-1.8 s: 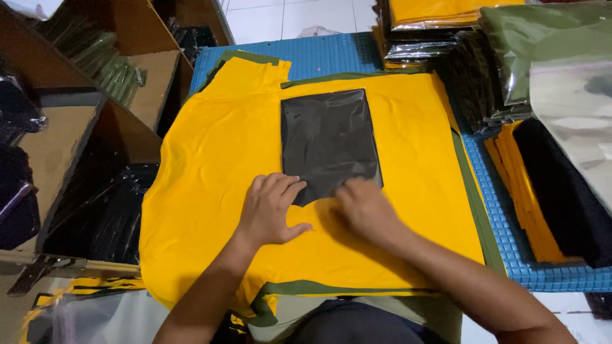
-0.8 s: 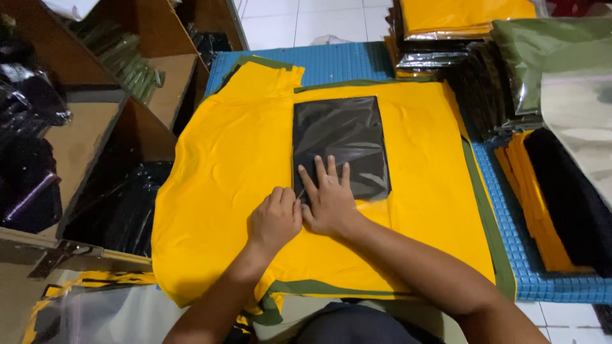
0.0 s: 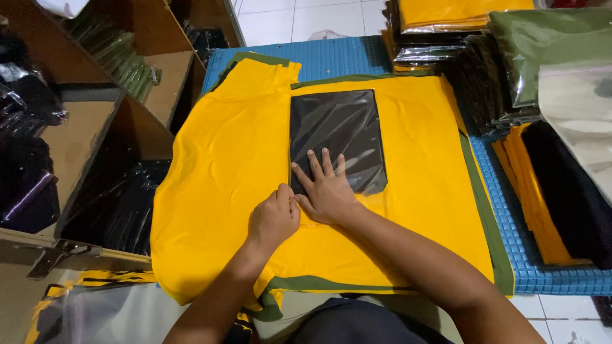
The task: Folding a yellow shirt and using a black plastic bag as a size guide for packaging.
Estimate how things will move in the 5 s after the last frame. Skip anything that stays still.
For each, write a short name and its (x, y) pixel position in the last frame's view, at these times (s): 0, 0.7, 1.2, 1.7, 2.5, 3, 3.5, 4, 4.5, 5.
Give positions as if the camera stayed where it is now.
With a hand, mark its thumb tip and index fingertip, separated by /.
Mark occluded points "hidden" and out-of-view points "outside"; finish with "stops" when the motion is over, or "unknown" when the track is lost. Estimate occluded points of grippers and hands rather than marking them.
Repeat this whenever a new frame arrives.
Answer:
left hand: (293, 202)/(292, 198) (302, 166)/(303, 153) (334, 117)/(334, 95) (330, 126)/(313, 101) (336, 139)/(335, 115) (322, 190)/(318, 148) (282, 214)/(306, 197) (297, 217)/(299, 201) (295, 210)/(301, 208) (294, 204)/(296, 207)
right hand: (296, 198)/(292, 165) (346, 183)/(344, 177) (334, 116)/(336, 97) (346, 141)/(358, 102) (338, 153)/(339, 114) (357, 190)/(356, 136) (395, 218)/(368, 190) (392, 211)/(378, 200) (395, 207)/(392, 205) (385, 200)/(386, 198)

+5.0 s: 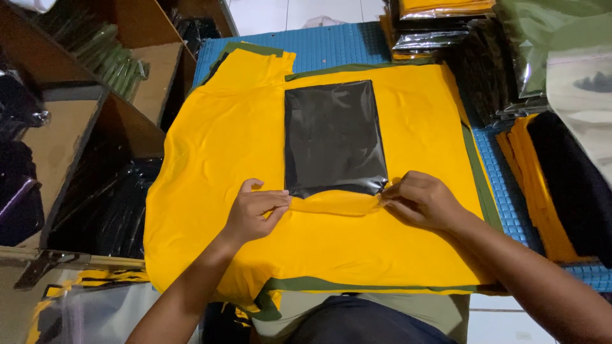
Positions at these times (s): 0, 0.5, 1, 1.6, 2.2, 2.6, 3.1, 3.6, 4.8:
left hand: (287, 205)/(290, 207) (284, 188)/(285, 199) (286, 177)/(284, 182) (286, 173)/(283, 177) (287, 168)/(274, 163) (368, 179)/(356, 150) (351, 174)/(340, 147) (344, 185)/(341, 149) (311, 174)/(304, 150)
right hand: (381, 199)/(383, 197) (390, 187)/(392, 192) (387, 171)/(390, 176) (384, 163)/(391, 171) (384, 165)/(391, 172) (385, 166)/(393, 172) (391, 162)/(397, 162) (311, 177)/(315, 141) (343, 205)/(352, 151)

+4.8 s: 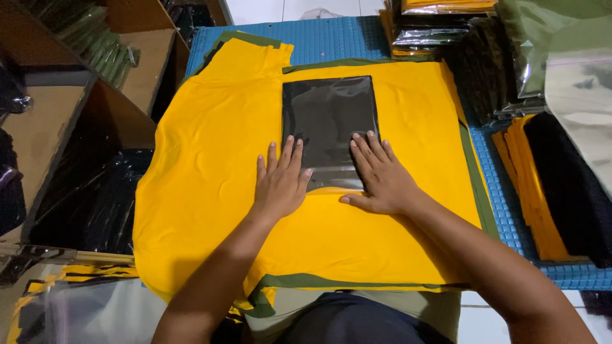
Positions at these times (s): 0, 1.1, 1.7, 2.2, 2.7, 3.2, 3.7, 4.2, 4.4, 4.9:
black shirt in clear plastic bag: (331, 133) (329, 131) (331, 132) (327, 132) (284, 164) (316, 140) (320, 159) (321, 158) (321, 157) (326, 107)
left hand: (309, 168)/(302, 143) (319, 183)/(327, 169) (314, 179)/(322, 167) (289, 167)/(291, 153) (214, 123)/(210, 116) (246, 136)/(245, 138) (261, 148)/(256, 150) (260, 149)/(255, 149) (258, 149)/(255, 149) (266, 105)/(262, 103)
right hand: (340, 200)/(350, 146) (342, 197)/(355, 144) (330, 185)/(326, 169) (341, 171)/(339, 160) (329, 194)/(328, 177) (369, 149)/(373, 153) (362, 151)/(374, 149) (363, 162)/(369, 132) (364, 158)/(367, 131) (371, 116)/(375, 81)

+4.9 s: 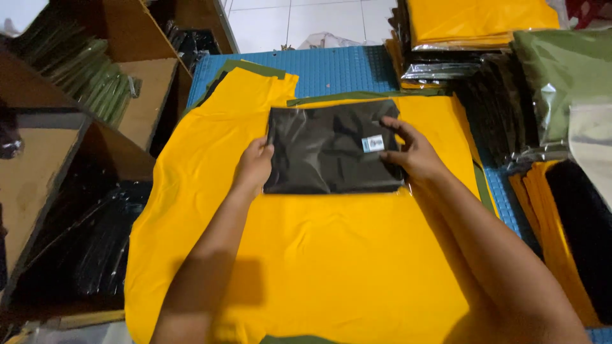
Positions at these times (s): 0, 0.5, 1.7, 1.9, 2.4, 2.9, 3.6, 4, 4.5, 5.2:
black shirt in clear plastic bag: (333, 149) (332, 66) (339, 62) (337, 61) (335, 60) (336, 62) (340, 87) stops
left hand: (270, 146)/(266, 142) (289, 71)/(280, 55) (324, 79)/(305, 61) (325, 79)/(307, 60) (329, 80)/(314, 62) (330, 81)/(313, 62) (323, 134)/(309, 113) (325, 201)/(307, 171) outside/(340, 271) (333, 327)/(336, 311)
right hand: (381, 158)/(385, 121) (371, 77)/(371, 47) (343, 76)/(355, 51) (342, 75)/(355, 52) (339, 77)/(354, 57) (338, 78)/(354, 56) (345, 134)/(357, 105) (347, 204)/(364, 164) (355, 335)/(348, 265) (357, 320)/(344, 300)

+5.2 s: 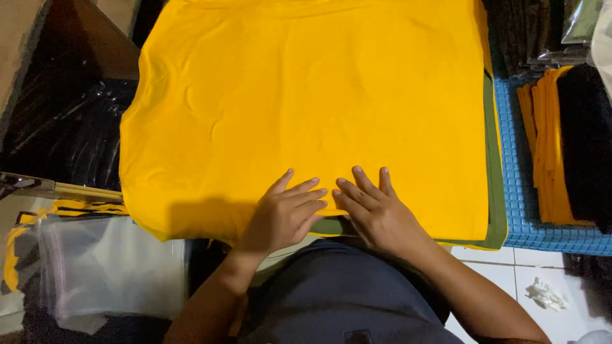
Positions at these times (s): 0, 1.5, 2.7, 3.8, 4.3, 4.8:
yellow T-shirt: (306, 110) (311, 101) (311, 104) (320, 103) stops
left hand: (323, 219)/(326, 206) (288, 172)/(291, 155) (216, 166)/(213, 159) (160, 157)/(149, 151) (161, 128)/(157, 113) (143, 93)/(157, 76)
right hand: (346, 214)/(336, 196) (416, 178)/(414, 165) (248, 182)/(225, 173) (236, 149)/(222, 139) (243, 151)/(230, 131) (253, 120)/(232, 93)

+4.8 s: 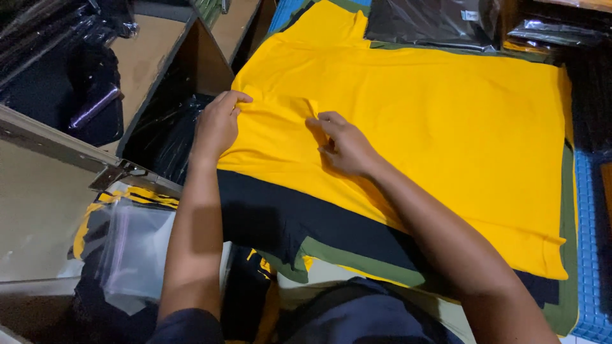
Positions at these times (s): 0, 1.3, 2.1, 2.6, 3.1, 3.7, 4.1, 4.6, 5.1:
yellow T-shirt: (382, 139) (389, 137) (389, 135) (388, 133) (389, 132) (385, 130) (382, 130) (386, 127) (387, 126)
left hand: (237, 112)/(250, 99) (354, 163)/(350, 162) (355, 159)/(338, 154) (360, 146)/(341, 146) (355, 132)/(337, 133) (353, 138)/(337, 136) (298, 97)/(289, 90) (277, 102)/(266, 96) (264, 87)/(256, 69)
right hand: (322, 148)/(309, 123) (429, 217)/(433, 194) (536, 208)/(542, 193) (542, 197)/(556, 168) (547, 192)/(549, 172) (538, 192)/(545, 173) (452, 177)/(451, 148) (301, 121)/(304, 107) (317, 109)/(317, 87)

